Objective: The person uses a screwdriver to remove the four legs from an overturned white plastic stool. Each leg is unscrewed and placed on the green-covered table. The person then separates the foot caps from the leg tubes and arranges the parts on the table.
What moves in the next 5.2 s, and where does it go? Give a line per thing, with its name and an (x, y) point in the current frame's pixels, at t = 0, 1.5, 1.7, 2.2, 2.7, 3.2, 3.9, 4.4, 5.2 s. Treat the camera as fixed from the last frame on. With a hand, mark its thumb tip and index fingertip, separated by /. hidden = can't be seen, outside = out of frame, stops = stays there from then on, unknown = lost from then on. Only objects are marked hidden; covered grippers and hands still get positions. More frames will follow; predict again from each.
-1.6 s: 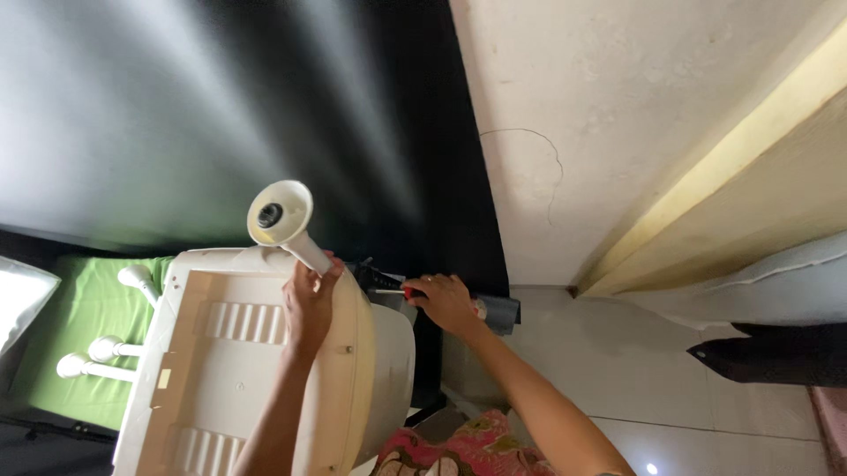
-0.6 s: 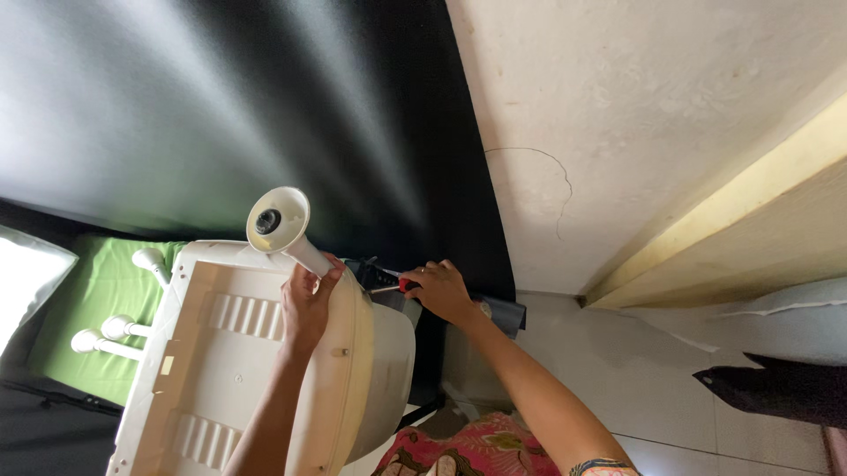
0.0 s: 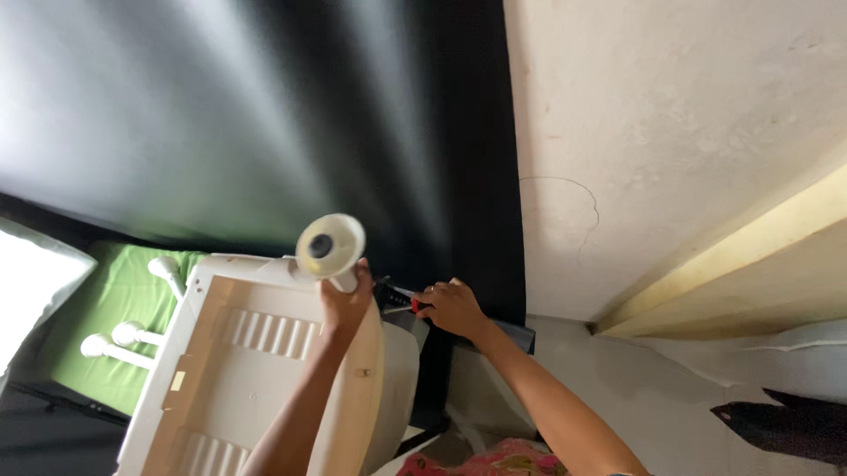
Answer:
red and black screwdriver: (417, 305) (395, 303) (396, 301) (398, 299) (400, 296) (399, 294) (360, 303) (334, 341) (237, 398)
white leg tube: (344, 279) (351, 258) (351, 257) (350, 253) (314, 231) (251, 204) (242, 342) (225, 370) (178, 406)
white cone-shaped foot cap: (331, 247) (347, 203) (347, 206) (345, 194) (271, 101) (159, 63) (123, 255) (158, 264) (103, 304)
left hand: (362, 265)/(364, 268) (365, 274)/(359, 263) (365, 277)/(363, 266) (363, 260)/(346, 248) (338, 220)/(297, 205) (269, 179)/(220, 162) (197, 296)/(210, 300) (198, 311)/(210, 320) (145, 355)/(163, 357)
right hand: (416, 315)/(414, 297) (359, 312)/(385, 308) (359, 313)/(385, 307) (364, 310)/(388, 309) (365, 308)/(390, 301) (367, 307)/(391, 301) (347, 303)/(352, 304) (326, 342)/(324, 331) (218, 413)/(245, 382)

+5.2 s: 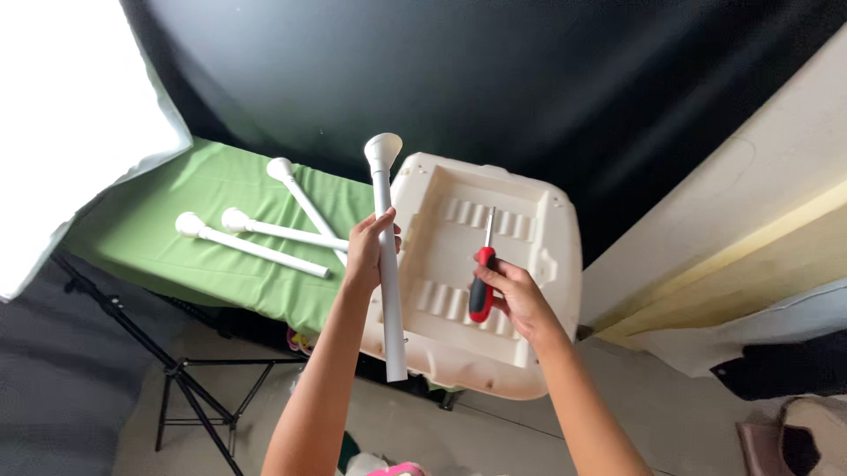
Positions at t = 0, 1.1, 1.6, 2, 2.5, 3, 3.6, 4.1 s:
red and black screwdriver: (484, 266) (353, 223) (374, 232) hidden hidden hidden hidden (321, 204)
white leg tube: (389, 274) (254, 259) (249, 247) (258, 229) (259, 240) (255, 236) (233, 235) (253, 236)
white cone-shaped foot cap: (383, 151) (281, 172) (287, 162) (322, 169) (337, 173) (314, 160) (340, 176) (320, 218)
left hand: (391, 211)/(394, 223) (272, 215)/(280, 217) (271, 201)/(283, 205) (289, 204)/(295, 204) (303, 204)/(301, 220) (298, 200)/(301, 217) (263, 194)/(270, 212) (257, 193)/(271, 204)
right hand: (480, 268)/(475, 262) (360, 238)/(368, 229) (381, 245)/(388, 238) (359, 173)/(367, 185) (337, 165)/(343, 173) (326, 155)/(320, 169) (330, 171)/(339, 177) (315, 232)/(325, 212)

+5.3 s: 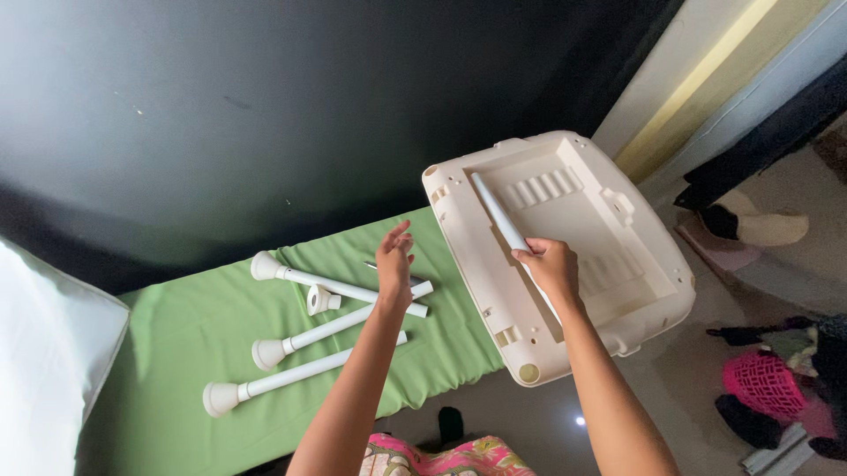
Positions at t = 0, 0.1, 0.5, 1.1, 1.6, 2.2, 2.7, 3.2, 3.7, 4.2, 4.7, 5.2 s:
white leg tube: (357, 317) (357, 317) (357, 317) (363, 317) (354, 329) (337, 349) (342, 328) (338, 343) (360, 335) (361, 317) (505, 215) (523, 243)
white cone-shaped foot cap: (269, 353) (269, 353) (269, 353) (254, 316) (227, 317) (208, 311) (210, 306) (198, 314) (184, 333) (296, 337) (281, 345) (281, 345)
left hand: (408, 240)/(408, 223) (394, 250)/(395, 234) (366, 294)/(366, 279) (358, 326)/(374, 311) (250, 295)/(261, 297) (227, 299)/(237, 296) (231, 283)/(242, 290) (224, 284)/(233, 291) (211, 297)/(196, 311) (317, 333)/(291, 342) (357, 285)/(333, 260) (368, 316)/(361, 299)
right hand: (515, 252)/(524, 242) (511, 251)/(521, 241) (509, 245)/(517, 241) (377, 328)/(367, 296) (361, 333)/(370, 322) (341, 374)/(356, 367) (361, 329)/(365, 322) (352, 348)/(355, 341) (374, 340)/(378, 333) (370, 338)/(381, 320) (509, 241)/(522, 226) (527, 261)/(538, 254)

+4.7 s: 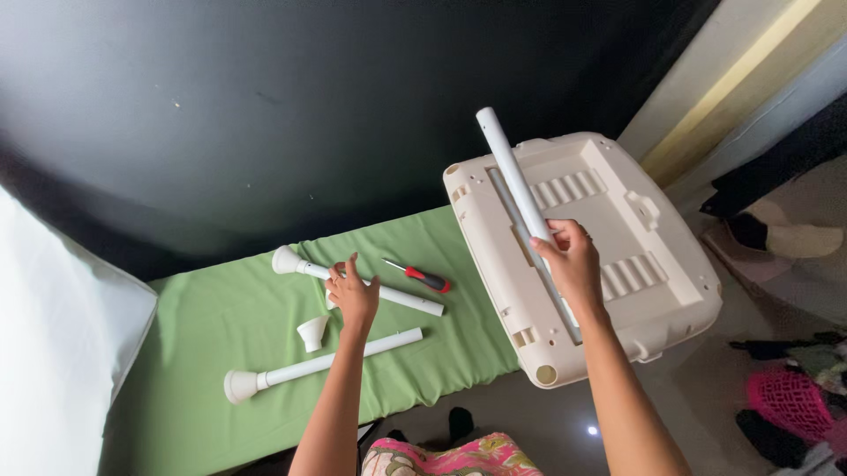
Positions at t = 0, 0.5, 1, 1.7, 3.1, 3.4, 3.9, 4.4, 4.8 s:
white leg tube: (529, 216) (544, 244) (545, 245) (552, 253) stops
white leg tube: (343, 357) (343, 357) (343, 359) (320, 326) (356, 343) (350, 340) (362, 340) (362, 323) (384, 285)
white cone-shaped foot cap: (241, 386) (241, 386) (241, 386) (212, 332) (249, 298) (232, 299) (172, 315) (279, 349) (275, 355)
left hand: (377, 281)/(354, 255) (386, 312)/(380, 296) (387, 355)/(385, 338) (380, 329)/(368, 305) (270, 284)/(269, 289) (258, 284)/(256, 290) (201, 300)/(189, 303) (301, 345)/(275, 351) (310, 311)/(280, 298)
right hand: (532, 241)/(545, 228) (548, 263)/(559, 256) (548, 254)/(565, 243) (394, 321)/(397, 307) (368, 358)/(379, 357) (361, 353)/(372, 352) (366, 347)/(376, 342) (367, 338)/(378, 336) (389, 304)/(395, 300)

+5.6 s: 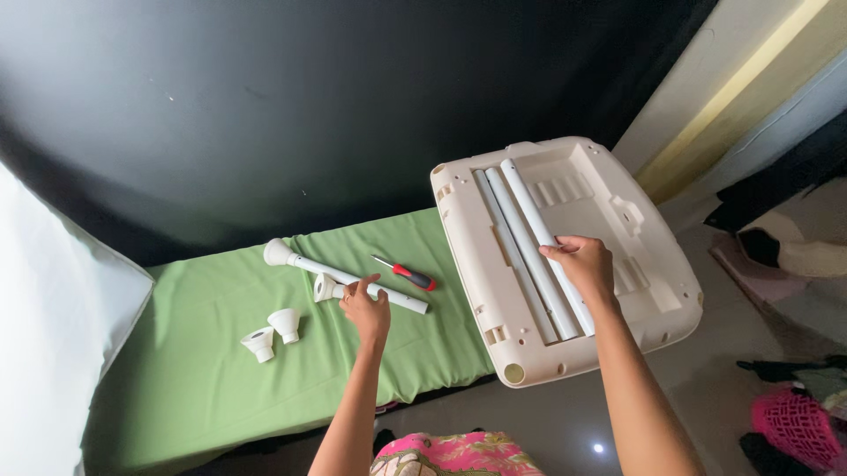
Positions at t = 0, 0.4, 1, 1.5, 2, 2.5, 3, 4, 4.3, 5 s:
white leg tube: (359, 284) (359, 284) (359, 284) (352, 291) (379, 304) (360, 343) (350, 324) (467, 241) (563, 234) (559, 244)
white cone-shaped foot cap: (277, 253) (277, 253) (277, 253) (270, 262) (322, 215) (250, 269) (247, 255) (379, 318) stops
left hand: (382, 294)/(376, 277) (384, 303)/(382, 288) (391, 305)/(382, 286) (394, 299)/(380, 300) (394, 338)/(383, 331) (262, 259)/(279, 251) (274, 247)/(271, 250) (392, 333)/(361, 297) (400, 335)/(368, 290) (394, 342)/(364, 305)
right hand: (544, 250)/(557, 241) (539, 252)/(553, 242) (542, 244)/(550, 232) (450, 271)/(445, 256) (371, 302)/(378, 301) (354, 360)/(360, 353) (362, 336)/(357, 323) (465, 257)/(471, 248) (552, 241)/(560, 238) (550, 249)/(561, 246)

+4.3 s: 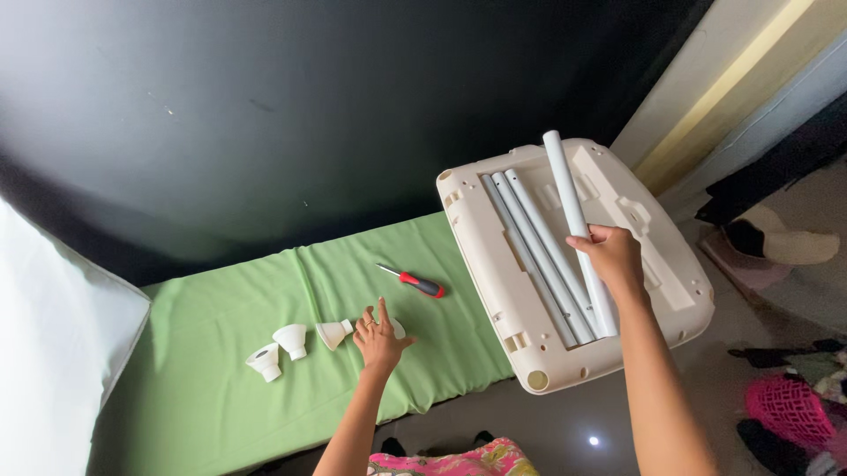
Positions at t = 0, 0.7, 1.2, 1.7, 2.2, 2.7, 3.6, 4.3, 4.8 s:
white leg tube: (580, 233) (571, 242) (570, 243) (570, 243) (570, 243) (570, 243) (570, 243) (569, 237) (559, 232)
white cone-shaped foot cap: (396, 329) (396, 329) (396, 329) (389, 336) (380, 327) stops
left hand: (415, 343)/(380, 299) (409, 350)/(376, 314) (351, 339)/(324, 311) (343, 347)/(344, 326) (354, 348)/(345, 321) (307, 349)/(265, 330) (346, 339)/(336, 315) (379, 344)/(377, 324) (389, 332)/(390, 314)
right hand: (568, 241)/(575, 236) (563, 248)/(572, 243) (500, 243)/(503, 219) (402, 354)/(380, 320) (378, 339)/(382, 319) (381, 344)/(384, 322) (562, 261)/(569, 248) (579, 261)/(590, 259) (580, 256)/(576, 256)

